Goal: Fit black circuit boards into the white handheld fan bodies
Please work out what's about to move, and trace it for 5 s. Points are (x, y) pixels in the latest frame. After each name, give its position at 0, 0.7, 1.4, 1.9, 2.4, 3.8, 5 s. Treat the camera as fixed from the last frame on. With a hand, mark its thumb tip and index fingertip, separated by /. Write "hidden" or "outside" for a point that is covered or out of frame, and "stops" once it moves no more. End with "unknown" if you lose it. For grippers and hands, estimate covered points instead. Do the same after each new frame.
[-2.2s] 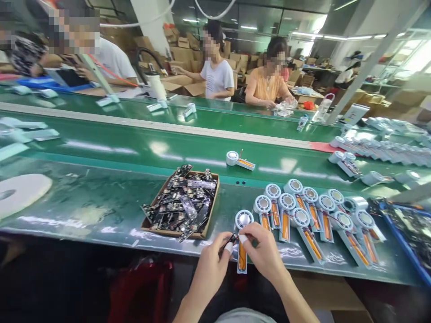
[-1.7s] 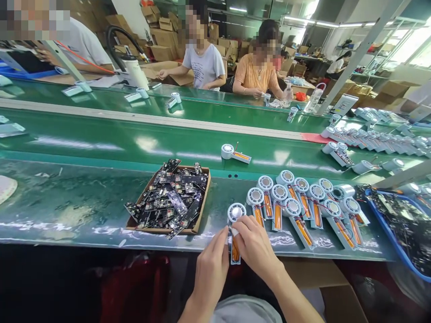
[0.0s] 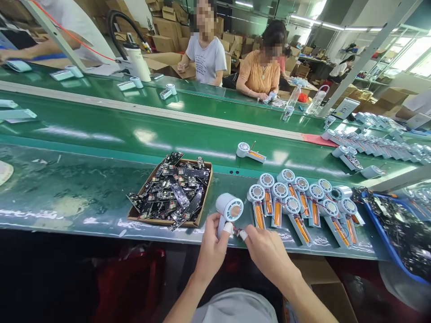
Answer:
white handheld fan body: (228, 218) (232, 223) (226, 218) (233, 207) (223, 203) stops
black circuit board: (240, 234) (241, 235) (231, 236) (233, 216) (214, 214) stops
white handheld fan body: (258, 205) (258, 205) (258, 205) (258, 205) (258, 204) (248, 223) (248, 224)
black circuit board: hidden hidden hidden hidden (184, 204) (234, 225) (228, 228)
left hand: (229, 224)/(224, 217) (232, 229)/(230, 221) (225, 223)/(223, 216) (196, 217)/(196, 217) (172, 209)/(166, 207) (246, 225)/(246, 225) (240, 224)/(238, 225)
right hand: (245, 235)/(245, 241) (239, 233)/(240, 242) (235, 242)/(229, 216) (234, 229)/(235, 206) (254, 209)/(259, 213) (251, 233)/(242, 232) (246, 227)/(236, 224)

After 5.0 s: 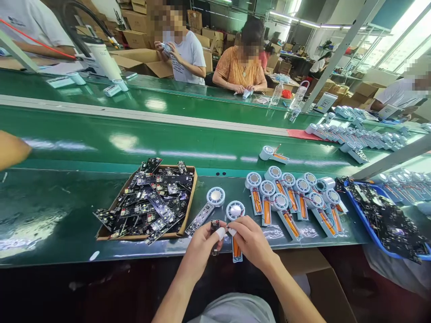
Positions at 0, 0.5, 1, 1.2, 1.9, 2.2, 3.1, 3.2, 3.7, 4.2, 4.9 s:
left hand: (227, 228)/(226, 228) (227, 231)/(227, 234) (223, 232)/(224, 241) (223, 233)/(225, 242) (218, 236)/(222, 246) (219, 234)/(223, 229) (223, 230)/(225, 237) (222, 232)/(224, 228) (218, 240)/(226, 229) (219, 237)/(229, 229) (219, 235)/(227, 230)
right hand: (235, 229)/(224, 228) (235, 228)/(225, 228) (230, 228)/(228, 233) (228, 228)/(229, 235) (231, 228)/(224, 230) (242, 223)/(239, 212) (230, 231)/(221, 233) (232, 228)/(224, 229) (231, 228)/(229, 236) (232, 226)/(228, 232) (230, 226)/(222, 229)

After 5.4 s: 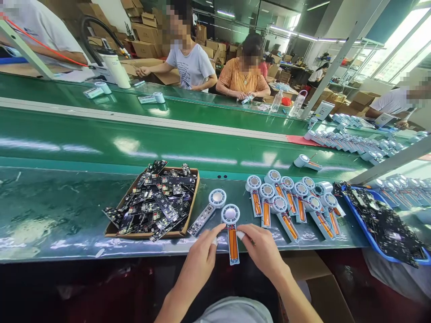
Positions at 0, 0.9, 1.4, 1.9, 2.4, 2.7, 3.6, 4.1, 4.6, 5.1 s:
white handheld fan body: (232, 230) (232, 229) (233, 229) (231, 228) (229, 227) (227, 225) (226, 226) (229, 229) (225, 226) (222, 229)
black circuit board: (214, 239) (218, 235) (216, 236) (244, 248) (245, 234) (250, 244) (235, 248) (242, 246) (236, 240) (236, 241)
left hand: (210, 240)/(225, 224) (216, 241)/(223, 229) (219, 236)/(229, 229) (224, 227)/(229, 233) unknown
right hand: (239, 234)/(230, 233) (231, 230)/(222, 230) (228, 228)/(220, 231) (234, 228)/(232, 225) (234, 233)/(235, 229) (239, 220)/(240, 221) (230, 254)/(238, 258) (234, 226)/(238, 253) (232, 242)/(231, 234) (238, 250)/(234, 228)

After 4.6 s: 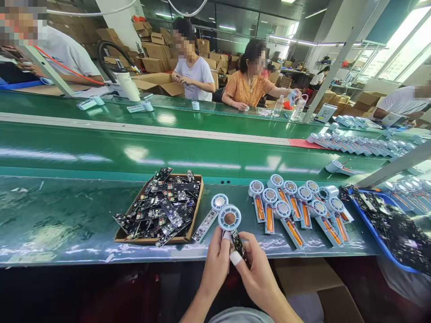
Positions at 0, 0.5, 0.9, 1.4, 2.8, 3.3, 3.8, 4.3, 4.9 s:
white handheld fan body: (228, 232) (228, 237) (230, 238) (235, 236) (233, 232) (231, 230) (232, 233) (225, 233) (235, 210)
black circuit board: (239, 247) (241, 250) (242, 249) (244, 243) (239, 246) (236, 252) (237, 247) (231, 244) (236, 216)
left hand: (229, 236)/(230, 231) (230, 231)/(229, 231) (230, 232)/(233, 233) (231, 231)/(235, 232) (227, 233)/(227, 224) (229, 234)/(226, 223) (233, 234)/(239, 227) (225, 227)/(240, 227) (218, 220)/(220, 214)
right hand: (235, 248)/(235, 241) (242, 257)/(237, 234) (248, 258)/(241, 235) (249, 254)/(244, 230) (244, 251)/(239, 227) (243, 262)/(232, 232) (234, 252)/(241, 224) (238, 249)/(236, 225) (228, 229)/(230, 221)

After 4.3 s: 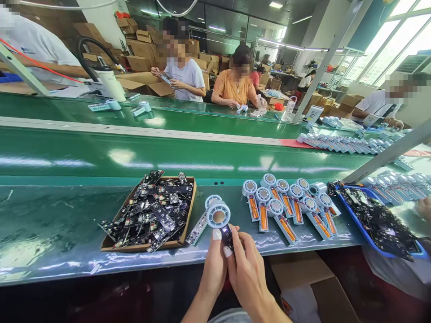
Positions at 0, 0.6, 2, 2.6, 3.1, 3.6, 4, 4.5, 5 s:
white handheld fan body: (204, 218) (211, 212) (243, 157) stops
white handheld fan body: (221, 230) (230, 209) (250, 151) stops
black circuit board: (227, 240) (231, 214) (252, 157) stops
white handheld fan body: (251, 198) (251, 198) (251, 198) (227, 221) (226, 221) (225, 228) (224, 229) stops
black circuit board: hidden hidden (165, 179) (205, 235) (214, 233) (207, 240) (208, 242) (212, 244) (214, 242)
left hand: (220, 226)/(235, 226) (212, 220)/(215, 214) (165, 182)/(162, 180) (214, 230)/(210, 229) (223, 233)/(224, 230) (216, 233)/(211, 233) (214, 240)/(215, 249) (213, 245)/(219, 245) (211, 247)/(220, 246)
right hand: (233, 248)/(231, 224) (223, 229)/(225, 221) (251, 220)/(254, 210) (226, 222)/(229, 204) (230, 230)/(220, 230) (225, 238)/(214, 238) stops

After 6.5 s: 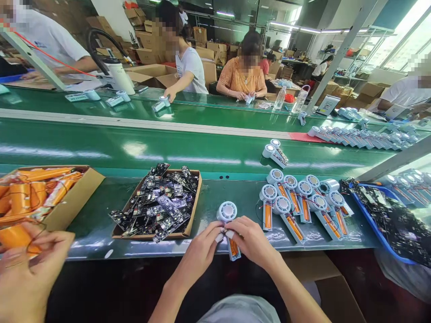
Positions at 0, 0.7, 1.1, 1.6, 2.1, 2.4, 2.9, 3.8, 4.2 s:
white handheld fan body: (230, 227) (229, 222) (229, 227) (228, 228) (227, 229) (226, 229) (227, 231) (224, 232) (224, 233)
black circuit board: (221, 233) (218, 232) (215, 237) (216, 238) (215, 237) (214, 238) (211, 238) (214, 239) (210, 239)
left hand: (216, 237)/(229, 232) (217, 233)/(225, 224) (216, 237)/(219, 227) (223, 234)/(223, 235) (219, 237)/(216, 225) (218, 240)/(221, 230) (216, 237)/(223, 231) (210, 248)/(226, 240) (211, 242)/(211, 231)
right hand: (230, 232)/(222, 228) (231, 216)/(232, 217) (228, 232)/(217, 233) (227, 237)/(219, 234) (231, 228)/(224, 229) (231, 229)/(223, 229) (227, 231)/(219, 233) (226, 229)/(225, 231) (221, 233)/(217, 231)

